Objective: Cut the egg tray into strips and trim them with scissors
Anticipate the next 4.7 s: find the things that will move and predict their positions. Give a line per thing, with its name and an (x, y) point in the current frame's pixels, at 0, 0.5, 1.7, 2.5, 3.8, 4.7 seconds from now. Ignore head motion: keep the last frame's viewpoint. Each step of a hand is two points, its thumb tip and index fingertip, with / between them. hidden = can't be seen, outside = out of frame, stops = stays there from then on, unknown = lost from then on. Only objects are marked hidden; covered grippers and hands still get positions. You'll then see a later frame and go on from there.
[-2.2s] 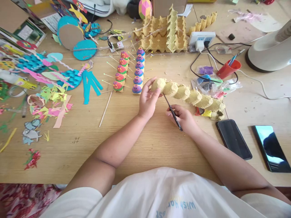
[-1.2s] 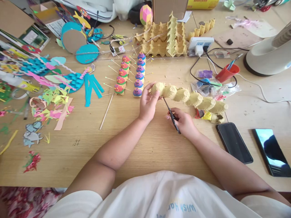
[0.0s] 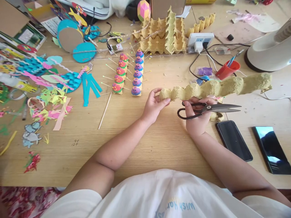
yellow egg tray strip: (202, 90) (202, 91) (203, 87) (180, 83) (165, 71) (164, 72)
black scissors: (206, 108) (204, 108) (209, 105) (195, 101) (173, 109) (173, 108)
left hand: (170, 98)/(162, 90) (173, 101)/(160, 89) (165, 94)/(163, 92) (169, 102)/(172, 94) (160, 94)/(162, 82) (159, 92)/(160, 79)
right hand: (185, 101)/(200, 102) (183, 103)/(196, 103) (191, 100)/(201, 99) (177, 105)/(186, 100) (166, 112)/(168, 109) (165, 111)/(168, 110)

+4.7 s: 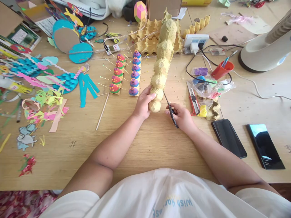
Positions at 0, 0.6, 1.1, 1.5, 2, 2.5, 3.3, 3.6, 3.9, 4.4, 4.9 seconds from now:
yellow egg tray strip: (161, 73) (156, 71) (163, 75) (163, 74) (161, 86) (169, 85) (171, 92) (171, 92) (170, 93) (170, 94) (169, 95)
left hand: (156, 92)/(157, 79) (153, 90)/(157, 82) (155, 90)/(157, 79) (146, 85)/(156, 82) (159, 97)/(156, 94) (147, 83)/(156, 95) (148, 86)/(156, 88) stops
right hand: (162, 111)/(166, 110) (164, 112)/(167, 110) (165, 110)/(168, 109) (165, 111)/(166, 108) (163, 114)/(164, 111) (164, 114)/(166, 108) (164, 113)/(165, 114) (163, 114)/(165, 114) (162, 115)/(165, 114) (162, 114)/(164, 114) (160, 117)/(163, 115)

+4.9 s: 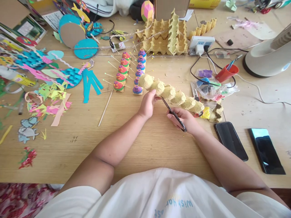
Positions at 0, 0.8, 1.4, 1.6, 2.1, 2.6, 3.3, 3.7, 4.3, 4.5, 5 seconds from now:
yellow egg tray strip: (174, 95) (175, 96) (175, 96) (175, 96) (174, 98) (174, 97) (180, 90) (182, 90) (186, 94) stops
black scissors: (171, 112) (172, 111) (172, 111) (172, 111) (171, 112) (170, 112) (187, 104) (201, 105) (206, 105) stops
left hand: (153, 86)/(159, 88) (155, 88)/(163, 89) (155, 88)/(162, 89) (155, 88)/(162, 89) (154, 87)/(162, 90) (154, 87)/(160, 89) (160, 85)/(165, 95) (160, 85)/(165, 96) (177, 106)/(178, 103) (175, 102)/(176, 96) (174, 103)/(174, 98)
right hand: (164, 116)/(167, 115) (165, 114)/(168, 115) (165, 115)/(169, 117) (164, 115)/(167, 116) (163, 116)/(167, 117) (162, 115)/(167, 117) (173, 108)/(182, 103) (184, 102)/(196, 101) (189, 99)/(202, 101) stops

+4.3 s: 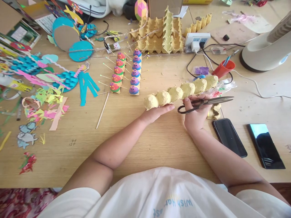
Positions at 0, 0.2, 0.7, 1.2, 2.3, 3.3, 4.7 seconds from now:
yellow egg tray strip: (182, 92) (181, 92) (181, 91) (182, 92) (160, 84) stops
black scissors: (203, 103) (202, 104) (203, 103) (207, 102) (172, 108) stops
left hand: (174, 105)/(175, 101) (172, 101)/(173, 95) (171, 102)/(171, 97) (166, 96)/(166, 93) (155, 88)/(158, 79) (158, 90)/(160, 79) (158, 90)/(159, 81)
right hand: (186, 98)/(199, 99) (184, 98)/(196, 99) (185, 98)/(197, 99) (187, 98)/(201, 98) (164, 112)/(168, 108) (165, 110)/(169, 112) (164, 110)/(169, 112)

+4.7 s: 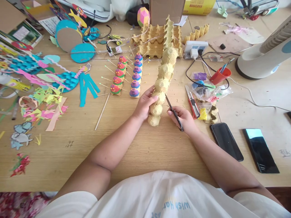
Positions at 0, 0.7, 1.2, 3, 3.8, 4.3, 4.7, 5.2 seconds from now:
yellow egg tray strip: (161, 90) (161, 90) (160, 90) (175, 102) (160, 83) (161, 88) (163, 90) (163, 91)
black scissors: (173, 111) (172, 110) (172, 111) (188, 108) (177, 108) (169, 113) stops
left hand: (158, 94)/(159, 85) (159, 94)/(160, 86) (158, 93)/(160, 87) (167, 102)/(172, 103) (151, 86)/(154, 89) stops
right hand: (164, 113)/(168, 115) (164, 113)/(168, 115) (163, 113)/(168, 115) (185, 100)/(191, 100) (170, 111)/(170, 108) (162, 115)/(166, 117) stops

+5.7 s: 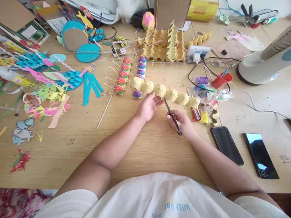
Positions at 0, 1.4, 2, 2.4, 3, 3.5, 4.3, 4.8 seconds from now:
yellow egg tray strip: (165, 93) (165, 93) (165, 93) (166, 93) (164, 88) (163, 87) (166, 88) (171, 90)
black scissors: (171, 114) (170, 113) (170, 113) (170, 114) (177, 110) (177, 109) (177, 108) (181, 105)
left hand: (152, 86)/(157, 93) (154, 90)/(156, 93) (154, 90)/(157, 92) (154, 90)/(156, 92) (152, 88)/(154, 94) (155, 89)/(156, 94) (159, 92)/(160, 95) (167, 104)/(166, 101)
right hand: (163, 116)/(167, 117) (162, 116)/(167, 118) (162, 115)/(167, 118) (162, 117)/(167, 119) (171, 112)/(171, 111) (173, 108)/(171, 112) (174, 107)/(171, 113) (180, 105)/(175, 109)

